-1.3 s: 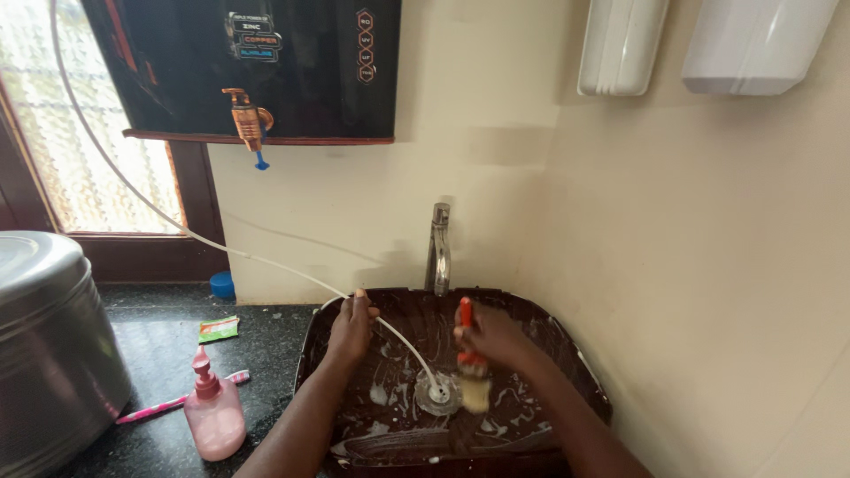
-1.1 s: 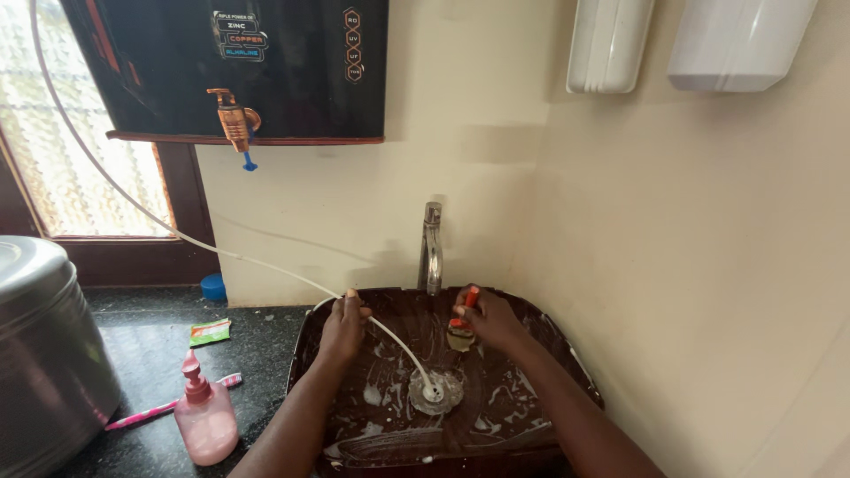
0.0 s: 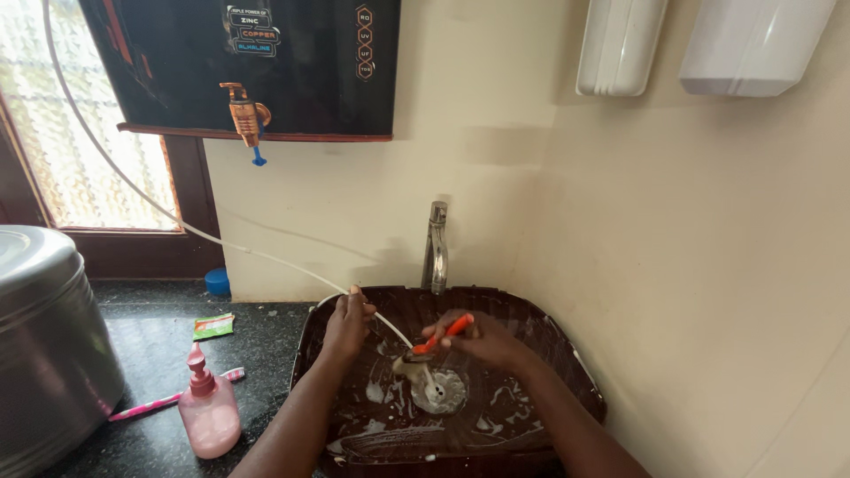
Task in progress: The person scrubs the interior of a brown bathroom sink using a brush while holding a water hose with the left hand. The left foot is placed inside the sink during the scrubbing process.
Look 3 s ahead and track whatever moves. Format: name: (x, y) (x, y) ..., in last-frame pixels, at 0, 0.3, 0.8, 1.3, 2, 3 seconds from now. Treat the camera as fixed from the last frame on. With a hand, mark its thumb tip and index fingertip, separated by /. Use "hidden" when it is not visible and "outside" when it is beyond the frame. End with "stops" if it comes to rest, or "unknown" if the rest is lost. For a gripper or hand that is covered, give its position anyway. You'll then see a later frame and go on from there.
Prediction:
orange-handled brush: (428, 349) (464, 366) (450, 336) (458, 359) (389, 369) (429, 379)
left hand: (354, 289)/(363, 299) (355, 289)/(364, 298) (354, 288)/(363, 296) (353, 288)/(362, 299) (322, 289)/(333, 306) (323, 307)/(361, 312)
right hand: (438, 342)/(439, 341) (467, 339)/(471, 345) (462, 326)/(464, 324) (463, 329)/(461, 329) (389, 389)/(398, 384) (440, 391)/(434, 396)

